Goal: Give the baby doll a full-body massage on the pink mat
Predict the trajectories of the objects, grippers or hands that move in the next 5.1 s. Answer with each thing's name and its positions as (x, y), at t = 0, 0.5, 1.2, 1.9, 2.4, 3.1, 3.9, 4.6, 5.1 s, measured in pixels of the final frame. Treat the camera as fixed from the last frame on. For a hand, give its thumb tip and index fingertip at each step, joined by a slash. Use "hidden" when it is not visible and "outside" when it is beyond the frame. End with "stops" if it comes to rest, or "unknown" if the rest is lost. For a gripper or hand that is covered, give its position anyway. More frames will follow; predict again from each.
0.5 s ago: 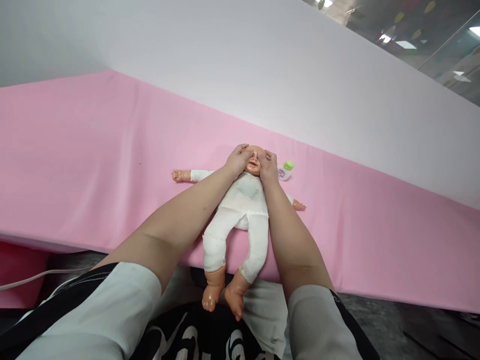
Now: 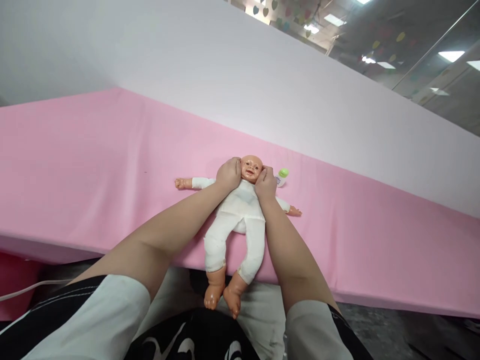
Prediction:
left hand: (240, 162)/(244, 162) (249, 173)/(244, 164) (242, 165)/(243, 162) (246, 168)/(242, 163) (248, 172)/(242, 163) (240, 162)/(240, 164) (242, 163)/(245, 164) (248, 170)/(245, 165) (246, 167)/(244, 163)
right hand: (266, 167)/(263, 166) (247, 174)/(262, 163) (262, 168)/(261, 164) (254, 170)/(260, 164) (248, 173)/(261, 166) (261, 168)/(261, 164) unknown

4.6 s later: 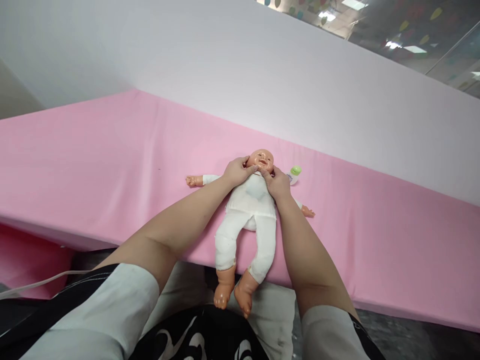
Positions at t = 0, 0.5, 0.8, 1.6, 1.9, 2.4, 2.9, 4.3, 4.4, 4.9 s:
left hand: (258, 167)/(255, 162) (256, 164)/(254, 160) (258, 167)/(254, 160) (259, 168)/(254, 163) (253, 159)/(254, 165) unknown
right hand: (262, 168)/(265, 170) (264, 167)/(267, 167) (260, 169)/(269, 163) (259, 169)/(270, 163) (270, 168)/(270, 163) (287, 180)/(297, 163) (290, 181)/(295, 165) (220, 207)/(230, 164) (226, 198)/(236, 163) (215, 220)/(221, 172)

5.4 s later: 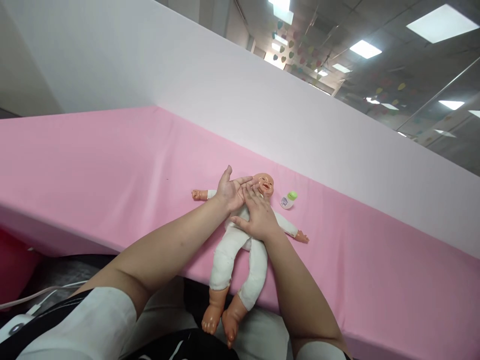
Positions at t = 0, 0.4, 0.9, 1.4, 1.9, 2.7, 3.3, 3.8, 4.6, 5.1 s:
left hand: (230, 166)/(253, 175) (234, 166)/(259, 173) (227, 166)/(249, 173) (251, 184)/(254, 189) (249, 204)/(254, 200) (253, 216)/(257, 211) (253, 213)/(258, 200) (252, 211)/(256, 199) (246, 204)/(250, 198) (252, 222)/(262, 218)
right hand: (230, 218)/(241, 187) (217, 238)/(230, 188) (232, 216)/(237, 192) (251, 213)/(245, 208) (236, 257)/(228, 235) (270, 215)/(265, 204) (271, 215)/(264, 208) (272, 218)/(266, 207) (245, 240)/(245, 214) (271, 215)/(266, 210)

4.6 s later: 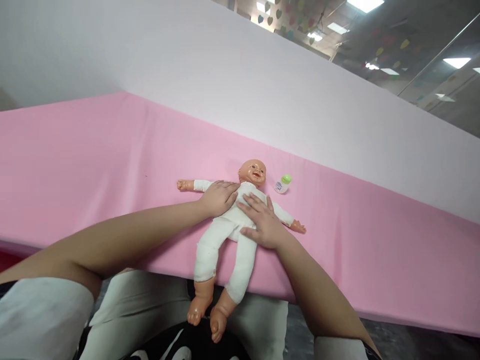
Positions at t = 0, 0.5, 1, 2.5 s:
left hand: (237, 193)/(241, 186) (242, 213)/(253, 206) (248, 229)/(260, 212) (243, 220)/(254, 218)
right hand: (237, 231)/(236, 204) (264, 201)/(259, 197) stops

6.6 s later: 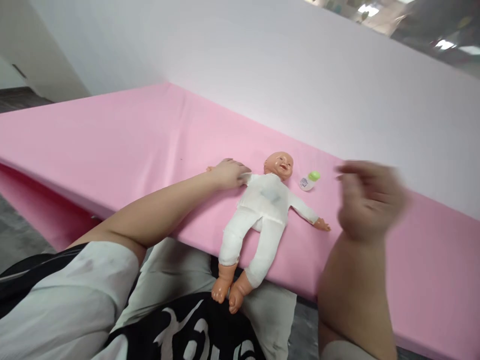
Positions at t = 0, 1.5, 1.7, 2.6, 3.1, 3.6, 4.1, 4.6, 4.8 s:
left hand: (247, 182)/(251, 175) (228, 159)/(227, 156) stops
right hand: (323, 186)/(319, 179) (325, 212)/(324, 206) (326, 213)/(324, 206) (327, 203)/(325, 206) (324, 209)/(324, 203) (323, 207)/(324, 206) (325, 207)/(325, 203) (326, 203)/(326, 210) (330, 202)/(325, 207)

